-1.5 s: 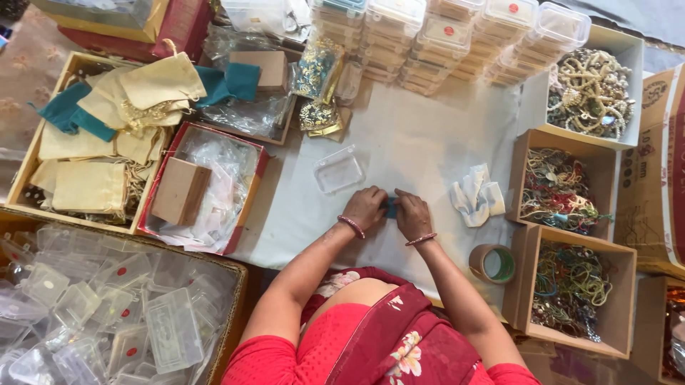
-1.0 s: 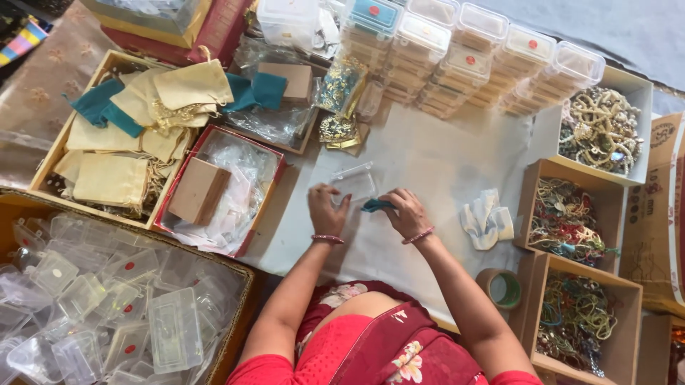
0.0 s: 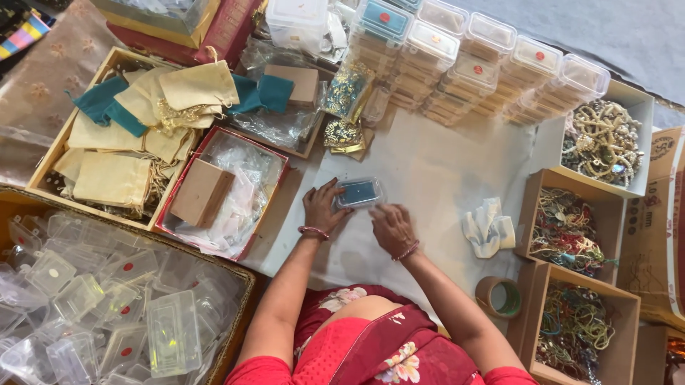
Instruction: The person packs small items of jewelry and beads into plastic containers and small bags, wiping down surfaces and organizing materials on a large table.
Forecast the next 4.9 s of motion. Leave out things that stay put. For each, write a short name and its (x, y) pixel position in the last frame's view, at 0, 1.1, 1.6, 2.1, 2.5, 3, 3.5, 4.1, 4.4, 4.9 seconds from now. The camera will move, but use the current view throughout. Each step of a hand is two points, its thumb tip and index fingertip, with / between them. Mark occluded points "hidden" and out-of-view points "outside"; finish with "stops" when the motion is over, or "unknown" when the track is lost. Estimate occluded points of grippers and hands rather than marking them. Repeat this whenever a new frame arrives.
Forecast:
small teal pouch: (358, 192) (360, 198) (461, 110) outside outside stops
small clear plastic container: (359, 192) (359, 196) (460, 110) outside outside stops
white wiping cloth: (488, 229) (488, 229) (488, 229) (492, 216) (495, 207) (498, 197) (455, 213) (455, 210) stops
left hand: (350, 210)/(341, 189) (350, 217)/(345, 173) (350, 212)/(341, 188) (348, 201)/(344, 188) (349, 203)/(348, 190) (355, 191)/(351, 179) (292, 147)/(285, 136) (220, 91)/(225, 98) (268, 105)/(278, 91) (237, 70)/(227, 68)
right hand: (372, 221)/(368, 214) (373, 216)/(374, 200) (464, 138)/(472, 133) (452, 24)/(461, 8) (442, 95)/(445, 87) (485, 219)/(483, 196) (437, 217)/(453, 203) (442, 224)/(459, 210) stops

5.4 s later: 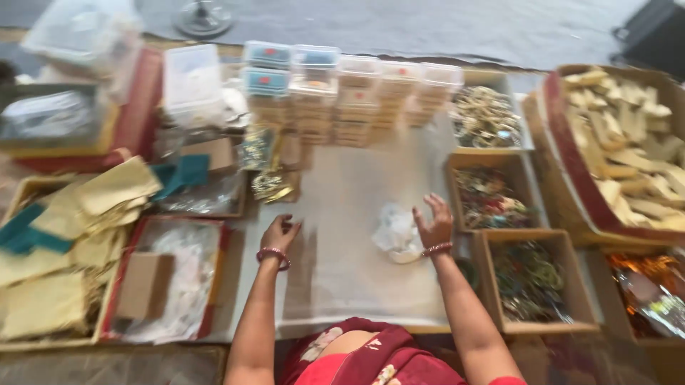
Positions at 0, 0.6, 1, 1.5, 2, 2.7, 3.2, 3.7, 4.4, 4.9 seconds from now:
cream bead necklace with tag: hidden hidden hidden hidden (492, 155) (345, 236) (349, 241) (346, 243) (359, 241) (351, 251)
red string necklace: hidden hidden hidden hidden (497, 150) (344, 229) (353, 231) (358, 227) (422, 204) hidden
left hand: (298, 220)/(289, 214) (313, 259)/(303, 232) (318, 258)/(305, 236) (322, 265)/(311, 248) (316, 262)/(309, 243) (322, 261)/(313, 247) (333, 265)/(326, 257) (332, 263)/(327, 257) (331, 260)/(324, 260) (326, 258)/(324, 254)
right hand: (415, 208)/(427, 196) (515, 175)/(506, 175) (457, 156)/(464, 149) (457, 176)/(457, 173) (515, 130)/(516, 126) (369, 237)/(370, 228) (356, 247)/(357, 244) (346, 245)/(335, 237) (472, 178)/(473, 177) (441, 207)/(442, 195)

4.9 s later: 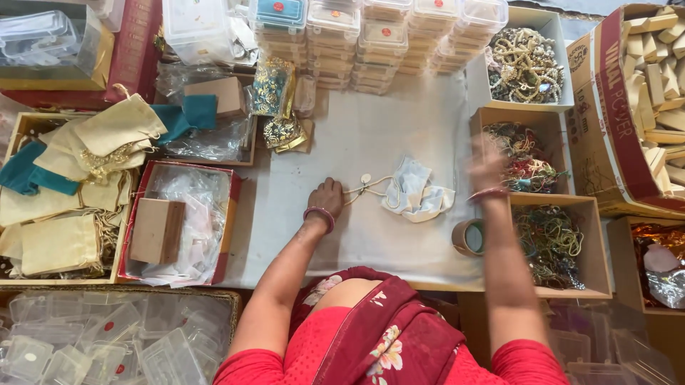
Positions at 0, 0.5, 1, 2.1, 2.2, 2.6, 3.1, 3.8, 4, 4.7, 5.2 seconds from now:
white wiping cloth: (416, 191) (376, 151) (396, 162) (436, 184) (441, 177) (414, 162) (376, 165) (357, 159) (355, 170) (365, 172) (335, 168)
cream bead necklace with tag: (366, 189) (345, 195) (353, 183) (387, 172) (373, 179) (364, 171) (348, 179) (347, 180) (336, 182) (345, 183) (375, 181)
left hand: (340, 193)/(338, 190) (318, 191)/(309, 185) (317, 184)/(306, 186) (357, 169)/(356, 166) (339, 186)/(339, 181) (323, 185)/(321, 184) (326, 187)/(317, 188) (325, 188)/(325, 184) (323, 190)/(323, 186) stops
right hand: (468, 153)/(471, 140) (384, 174)/(373, 159) (394, 177)/(389, 161) (428, 202)/(432, 187) (433, 196)/(439, 182) (417, 183)/(404, 164) (381, 185)/(365, 166) (356, 178)/(348, 158) (353, 190)/(341, 174) (369, 195)/(350, 175) (335, 187)/(322, 177)

